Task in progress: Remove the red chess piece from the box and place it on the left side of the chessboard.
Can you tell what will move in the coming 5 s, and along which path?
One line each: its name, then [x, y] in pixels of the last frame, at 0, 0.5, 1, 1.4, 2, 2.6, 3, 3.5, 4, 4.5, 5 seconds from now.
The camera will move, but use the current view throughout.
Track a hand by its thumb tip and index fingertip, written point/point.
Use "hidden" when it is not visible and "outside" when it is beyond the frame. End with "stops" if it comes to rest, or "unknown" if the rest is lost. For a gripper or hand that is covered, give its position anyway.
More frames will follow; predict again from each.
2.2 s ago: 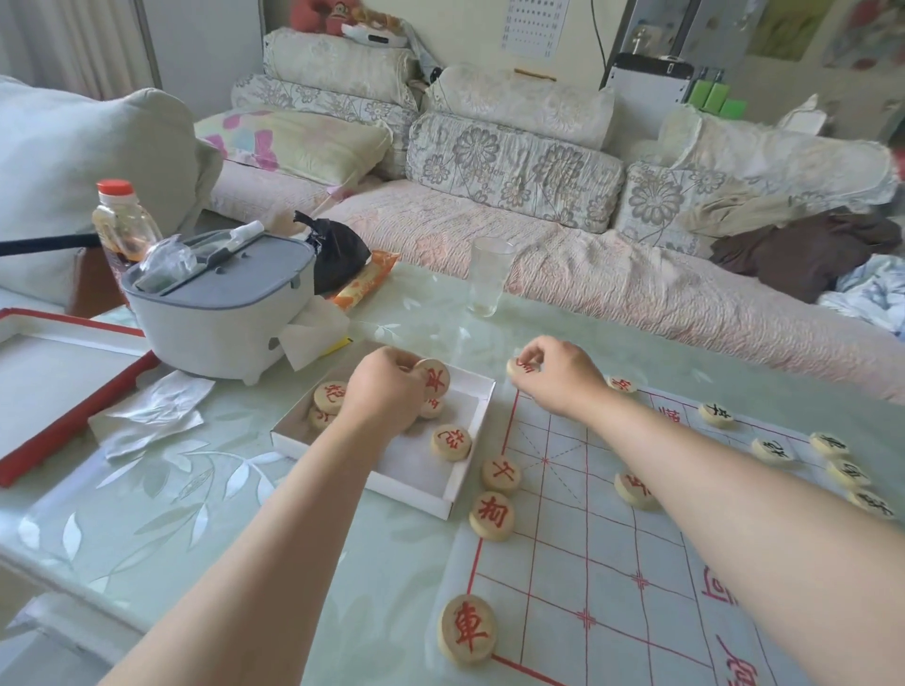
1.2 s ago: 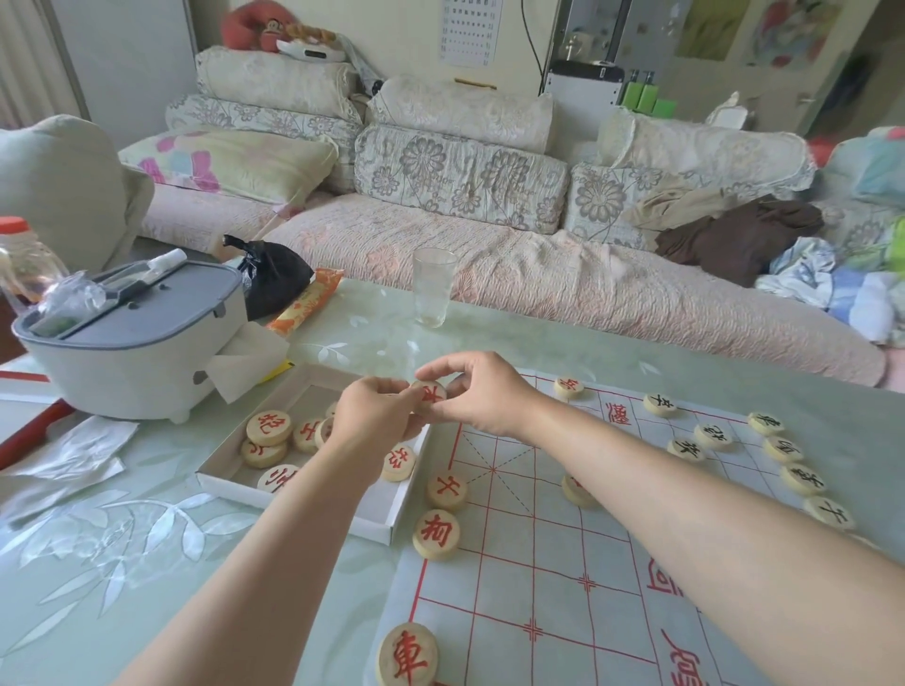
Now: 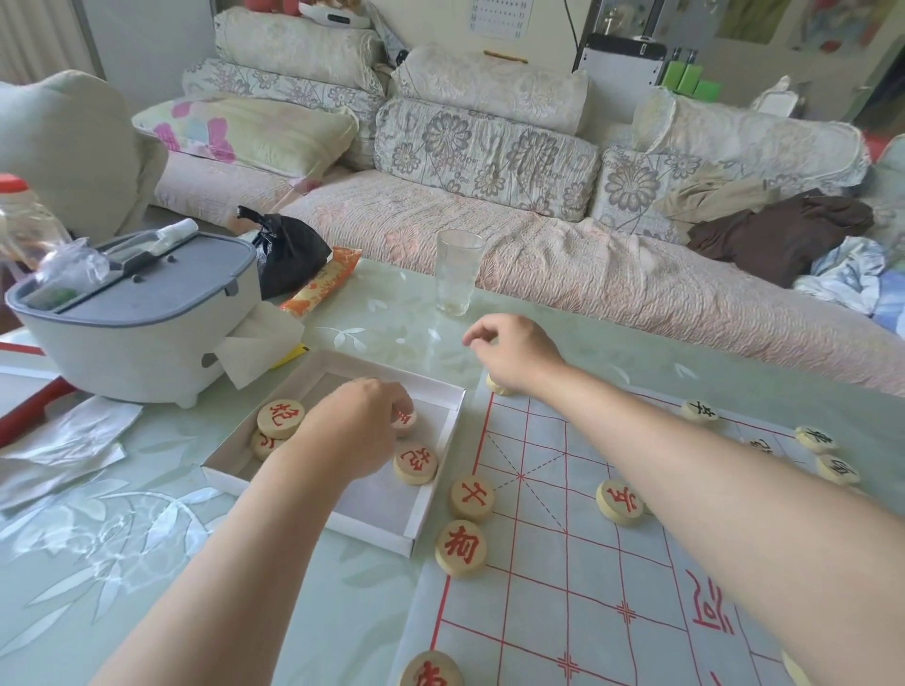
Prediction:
round wooden piece, red horse character: hidden hidden [391, 417] [399, 416] [447, 552] [443, 618] stops
round wooden piece, red cannon character: [414, 463] [414, 463] [352, 412] [360, 411] [398, 433] [454, 484] [573, 536] [575, 651] [567, 664] stops
round wooden piece, red general character: [293, 477] [293, 477] [293, 477] [293, 477] [293, 477] [293, 477] [293, 477] [293, 477] [293, 477] [293, 477] [319, 467]
left hand: [379, 419]/[410, 404] [357, 432]/[379, 419] [350, 407]/[347, 383] [341, 415]/[351, 380] [368, 430]/[397, 396] [444, 490]/[457, 453] [583, 551]/[566, 523] [469, 552]/[494, 556] [456, 502]/[474, 480] [256, 458]/[279, 443] [294, 459]/[292, 433]
right hand: [478, 341]/[464, 347] [403, 466]/[400, 441] [388, 421]/[383, 384] [384, 422]/[392, 392] [455, 593]/[447, 539] [491, 587]/[478, 569] [572, 599]/[574, 527] outside/[588, 654] [527, 610]/[526, 599] [354, 476]/[330, 454] [328, 462]/[345, 420]

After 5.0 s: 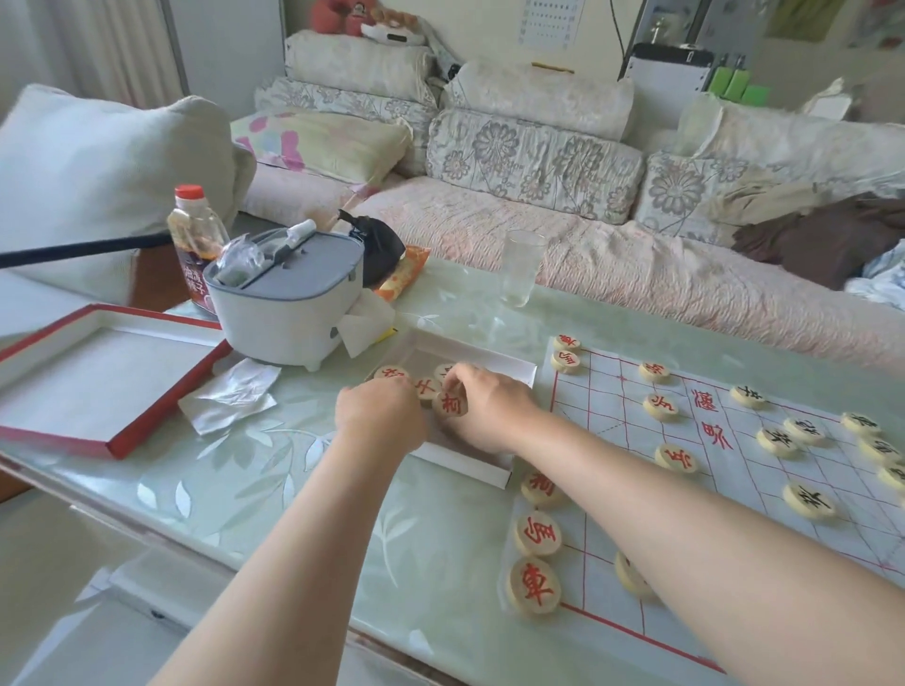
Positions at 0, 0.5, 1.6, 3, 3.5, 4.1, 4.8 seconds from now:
round wooden piece, red elephant character: [451, 403] [539, 391] [565, 375] stops
round wooden piece, red general character: [430, 417] [453, 408] [531, 381] [559, 419] hidden hidden [555, 420]
round wooden piece, red advisor character: [426, 388] [426, 388] [426, 388] [426, 388] [426, 388] [451, 373] [566, 386]
round wooden piece, red cannon character: [390, 376] [390, 376] [390, 376] [390, 376] [396, 382] [403, 390] [483, 419]
left hand: [408, 410]/[402, 391] [442, 391]/[447, 387] [519, 366]/[521, 357] [550, 430]/[565, 412] [405, 369]/[415, 347] [404, 379]/[409, 370] [491, 417]/[489, 398]
right hand: [436, 413]/[445, 383] [528, 406]/[536, 374] [555, 377]/[563, 372] [573, 414]/[560, 407] [473, 384]/[454, 363] [442, 386]/[442, 366] [555, 391]/[569, 385]

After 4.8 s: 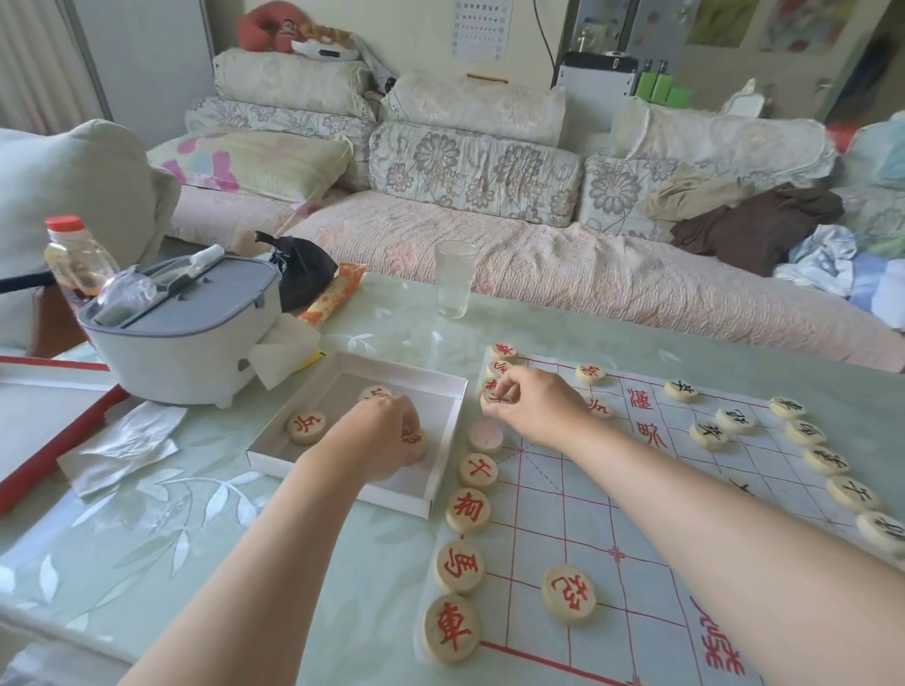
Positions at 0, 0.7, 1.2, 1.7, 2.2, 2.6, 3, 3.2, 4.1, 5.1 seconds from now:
round wooden piece, red cannon character: [410, 443] [401, 442] [450, 392] [569, 439] [577, 382] [559, 379] stops
round wooden piece, red soldier character: [305, 426] hidden hidden [445, 411] [514, 410] [502, 403] [527, 408] [527, 414] [577, 427] [631, 553]
round wooden piece, red soldier character: [376, 395] [376, 395] [376, 395] [376, 395] [376, 395] [376, 395] [376, 395] [376, 395] hidden [611, 496]
left hand: [417, 441]/[415, 420] [306, 416]/[323, 401] [315, 440]/[333, 420] [441, 406]/[429, 413] [537, 428]/[532, 402] [512, 424]/[508, 381] [543, 431]/[536, 389] [545, 432]/[529, 391] [387, 407]/[388, 401] [628, 522]/[624, 470]
right hand: [482, 407]/[498, 399] [389, 438]/[379, 412] [431, 407]/[434, 373] [553, 458]/[550, 416] [568, 388]/[574, 377] [550, 378]/[555, 376] [535, 390]/[530, 405] [529, 414]/[526, 405] [562, 438]/[564, 405] [666, 484]/[652, 494]

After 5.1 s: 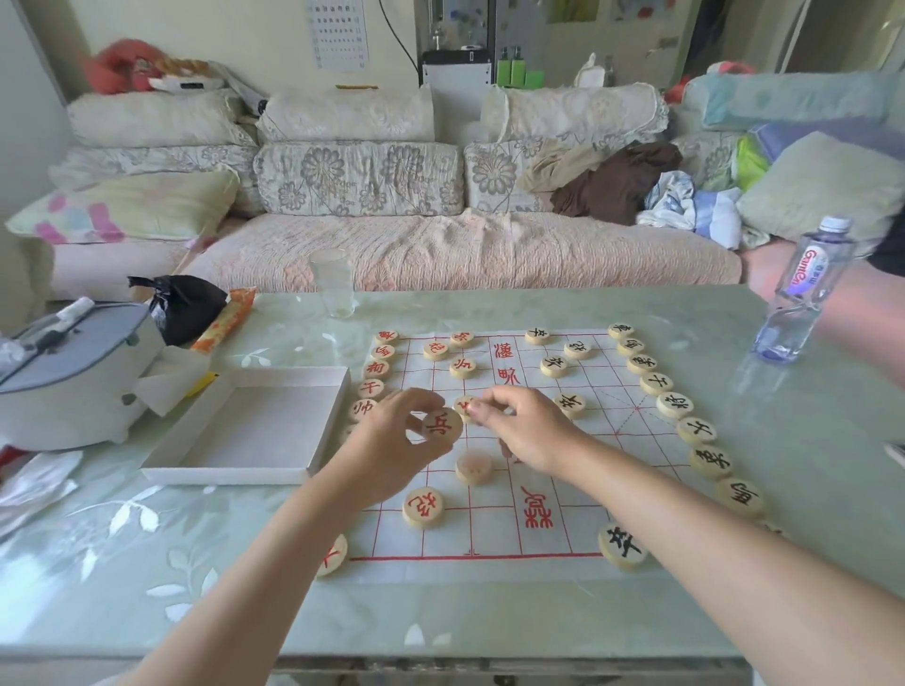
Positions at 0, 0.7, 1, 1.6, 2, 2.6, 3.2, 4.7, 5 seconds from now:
round wooden piece, red soldier character: [475, 465] [475, 465] [475, 465] [475, 465] [475, 465] [468, 464] [470, 464] hidden [454, 469]
round wooden piece, red soldier character: [441, 424] [462, 483] [474, 528] [473, 549] stops
left hand: [448, 438]/[443, 402] [457, 509]/[447, 449] [420, 505]/[432, 468] [462, 567]/[467, 533] [459, 554]/[461, 512] [455, 471]/[461, 431] [454, 467]/[460, 431] [341, 503]/[348, 486] [314, 571]/[316, 524]
right hand: [470, 403]/[468, 414] [470, 522]/[454, 475] [463, 560]/[465, 506] [462, 563]/[452, 493] [472, 535]/[461, 475] [458, 473]/[453, 421] [460, 469]/[459, 417] [390, 513]/[369, 472] [312, 568]/[324, 521]

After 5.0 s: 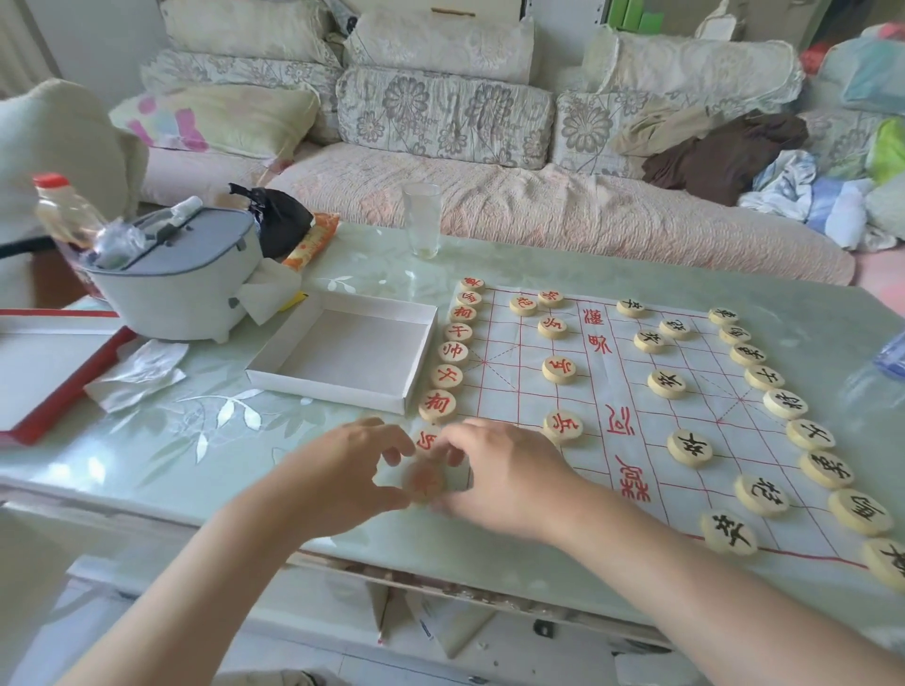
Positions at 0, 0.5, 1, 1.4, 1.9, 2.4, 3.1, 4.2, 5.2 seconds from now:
left hand: [417, 496]/[419, 453] [423, 497]/[413, 447] [434, 496]/[413, 451] [419, 494]/[418, 452] [415, 438]/[417, 416] [418, 427]/[418, 409] [389, 391]/[407, 382] [434, 401]/[436, 373] [421, 475]/[417, 435]
right hand: [421, 492]/[428, 451] [438, 493]/[424, 455] [435, 484]/[419, 444] [426, 488]/[417, 450] [440, 441]/[434, 411] [430, 442]/[429, 409] [445, 406]/[425, 386] [435, 409]/[436, 385] [437, 449]/[441, 433]

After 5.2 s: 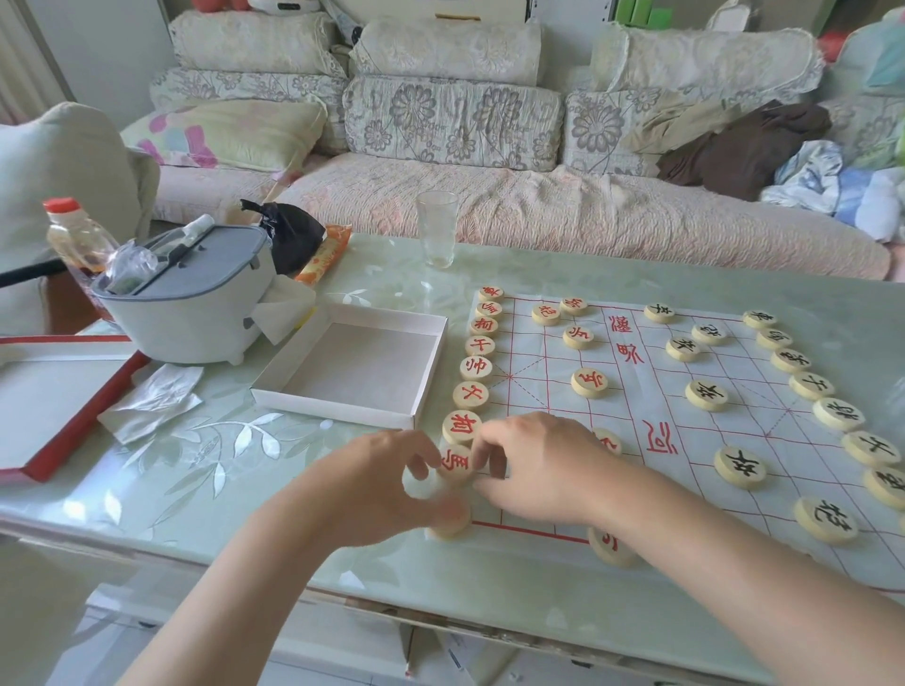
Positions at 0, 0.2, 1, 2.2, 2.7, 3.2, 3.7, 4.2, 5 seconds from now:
left hand: [453, 507]/[446, 462] [448, 532]/[446, 478] [458, 389]/[461, 373] [469, 385]/[481, 376] [464, 381]/[486, 372] [452, 384]/[474, 373] [456, 384]/[470, 378] [468, 390]/[475, 370] [494, 360]/[478, 349]
right hand: [468, 478]/[471, 459] [463, 530]/[466, 489] [502, 395]/[475, 374] [495, 385]/[484, 367] [494, 388]/[487, 373] [487, 405]/[470, 382] [473, 398]/[467, 381] [465, 397]/[466, 381] [504, 370]/[482, 365]

